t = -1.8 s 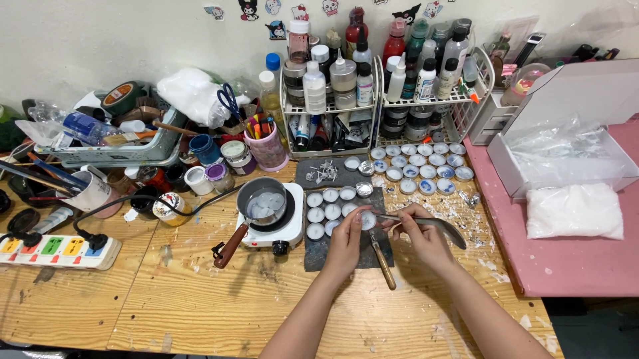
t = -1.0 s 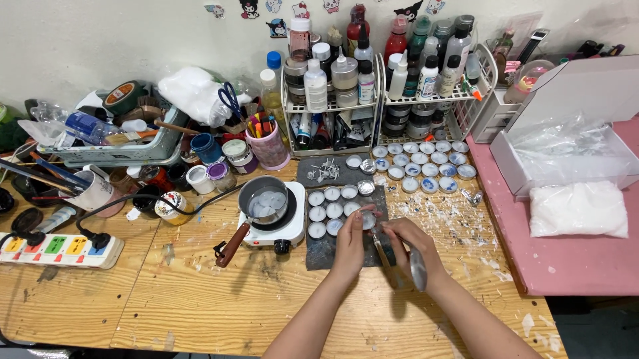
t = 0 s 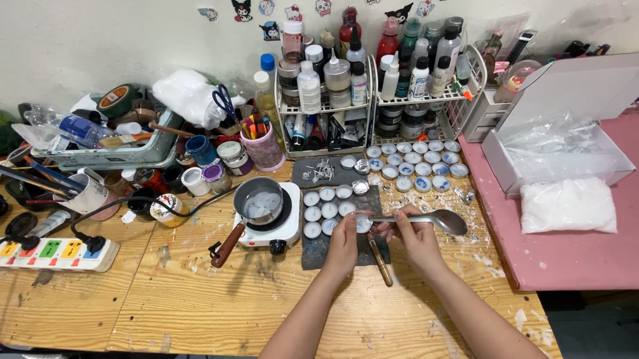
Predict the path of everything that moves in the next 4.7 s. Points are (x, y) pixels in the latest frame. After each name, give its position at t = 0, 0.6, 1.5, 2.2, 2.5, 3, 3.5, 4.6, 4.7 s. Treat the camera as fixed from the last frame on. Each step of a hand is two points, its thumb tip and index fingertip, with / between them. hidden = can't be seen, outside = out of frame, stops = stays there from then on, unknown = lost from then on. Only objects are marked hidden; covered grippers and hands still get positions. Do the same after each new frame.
metal spoon: (419, 218) (416, 238) (415, 223) (405, 237) (383, 245) stops
aluminium tealight cup: (361, 224) (361, 224) (356, 224) (359, 226) (360, 228) (373, 223) (371, 232) stops
left hand: (352, 216)/(372, 216) (351, 213)/(369, 222) (362, 224)/(371, 222) (351, 213)/(356, 217) (355, 214)/(359, 217) (371, 224)/(362, 228) (362, 224)/(356, 230) (363, 225)/(369, 236) (364, 227)/(372, 235)
right hand: (398, 213)/(390, 221) (391, 229)/(382, 232) (397, 220)/(390, 227) (389, 222)/(384, 211) (387, 233)/(373, 215) (380, 227)/(376, 213) (380, 235)/(371, 218) (387, 231)/(386, 234) (387, 230)/(385, 234)

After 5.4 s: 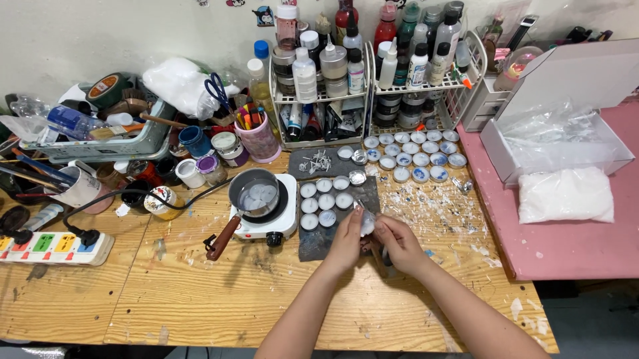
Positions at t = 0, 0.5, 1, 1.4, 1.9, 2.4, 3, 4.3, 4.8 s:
white tealight wax disc: (366, 222) (367, 229) (369, 206) (365, 207) (361, 210) (372, 217) stops
aluminium tealight cup: (367, 225) (371, 226) (370, 209) (366, 210) (363, 213) (374, 219) (372, 219) (374, 222) (382, 222)
left hand: (357, 210)/(370, 216) (365, 212)/(363, 240) (360, 208)/(371, 212) (374, 219)/(362, 196) (358, 210)/(362, 199) (366, 212)/(380, 207) (365, 211)/(375, 206) (371, 219)/(374, 227) (361, 213)/(372, 219)
right hand: (377, 229)/(378, 237) (401, 210)/(405, 229) (402, 216)/(400, 233) (382, 225)/(380, 224) (371, 233)/(371, 226) (405, 212)/(399, 218) (400, 213)/(407, 214) (380, 224)/(379, 225) (389, 221)/(381, 222)

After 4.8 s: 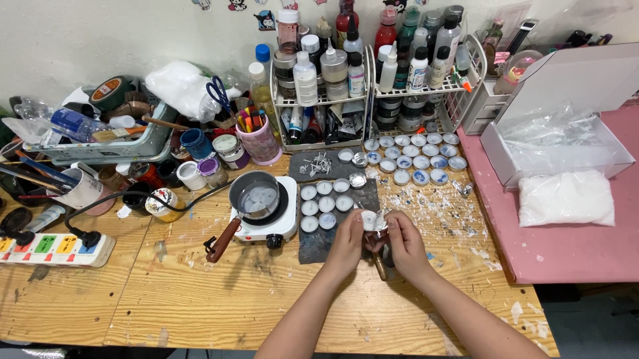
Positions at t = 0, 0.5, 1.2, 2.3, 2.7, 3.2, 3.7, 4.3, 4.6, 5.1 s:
white tealight wax disc: (368, 219) (355, 210) (373, 219) (262, 194) (264, 200) stops
aluminium tealight cup: (381, 223) (428, 197) hidden hidden hidden hidden hidden hidden hidden (371, 217)
left hand: (361, 215)/(372, 220) (353, 207)/(360, 208) (369, 229)/(374, 200) (358, 231)/(352, 222) (362, 231)/(357, 232) (359, 233)/(351, 240) (363, 236)/(351, 243) (364, 236)/(351, 241) (356, 216)/(355, 209) (367, 223)/(372, 216)
right hand: (389, 223)/(381, 224) (438, 196)/(424, 202) (388, 223)/(380, 211) (256, 183)/(258, 179) (336, 177)/(342, 172) (377, 238)/(387, 234) (388, 217)/(393, 213) (380, 153)/(375, 150) (372, 193)/(367, 184) (376, 232)/(378, 212)

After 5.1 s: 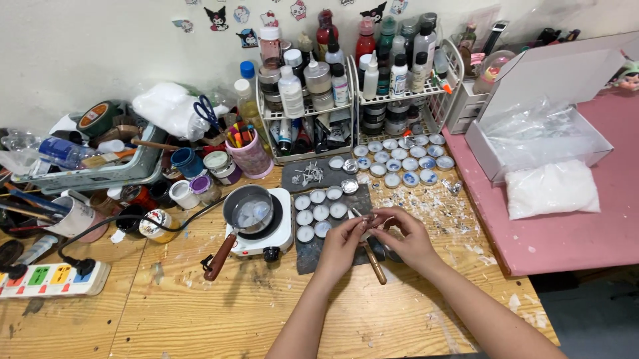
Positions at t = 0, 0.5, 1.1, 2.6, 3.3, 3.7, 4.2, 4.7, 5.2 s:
aluminium tealight cup: (367, 219) (373, 227) (362, 227) (362, 218) (352, 218) (359, 220) stops
left hand: (363, 225)/(368, 218) (372, 236)/(374, 230) (356, 228)/(372, 222) (363, 221)/(365, 208) (342, 214)/(355, 209) (350, 214)/(362, 213) (351, 215)/(361, 215) (356, 216)/(366, 210) (365, 225)/(362, 205)
right hand: (373, 233)/(373, 213) (380, 229)/(380, 227) (366, 237)/(366, 220) (374, 214)/(371, 207) (366, 219)/(360, 210) (411, 140)/(410, 134) (402, 135)/(404, 131) (365, 215)/(367, 213) (373, 225)/(364, 213)

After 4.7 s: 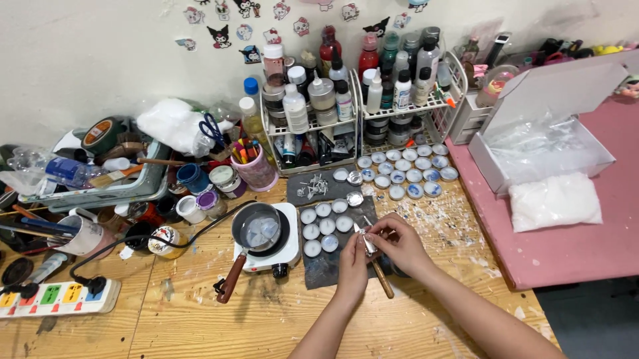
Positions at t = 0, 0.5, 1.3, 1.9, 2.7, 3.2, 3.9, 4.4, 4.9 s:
aluminium tealight cup: (367, 240) (364, 239) (375, 243) (383, 244) (387, 234) (406, 243) hidden hidden (500, 220)
left hand: (362, 238)/(372, 230) (371, 245)/(367, 225) (371, 249)/(372, 244) (377, 250)/(381, 240) (375, 250)/(381, 229) (399, 261)/(396, 234) (393, 266)/(397, 257) (389, 265)/(390, 256) (352, 245)/(341, 230)
right hand: (370, 237)/(373, 234) (379, 247)/(370, 235) (378, 250)/(373, 235) (386, 245)/(383, 240) (386, 237)/(387, 233) (411, 236)/(413, 232) (498, 207)/(514, 205) (485, 215)/(497, 205) (382, 242)/(394, 238)

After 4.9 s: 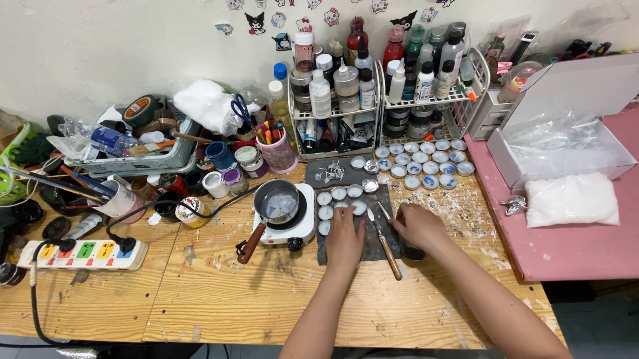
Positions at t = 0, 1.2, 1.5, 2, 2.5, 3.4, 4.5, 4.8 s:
metal spoon: (397, 231) (398, 227) (401, 216) (375, 225) (372, 225) (366, 225) (410, 199) (409, 213)
blue-tinged tealight candle: (341, 224) (341, 224) (341, 224) (341, 224) (341, 224) (351, 222) (361, 212) (368, 218)
left hand: (362, 223)/(353, 208) (363, 218)/(353, 200) (380, 241)/(370, 225) (346, 253)/(330, 237) (347, 253)/(333, 236) (339, 219)/(355, 224) (347, 203)/(369, 213) (355, 210)/(378, 211)
right hand: (391, 222)/(404, 220) (395, 218)/(399, 219) (398, 207)/(398, 198) (374, 217)/(370, 213) (341, 236)/(351, 219) (381, 222)/(371, 210) (405, 198)/(400, 201) (395, 211)/(396, 212)

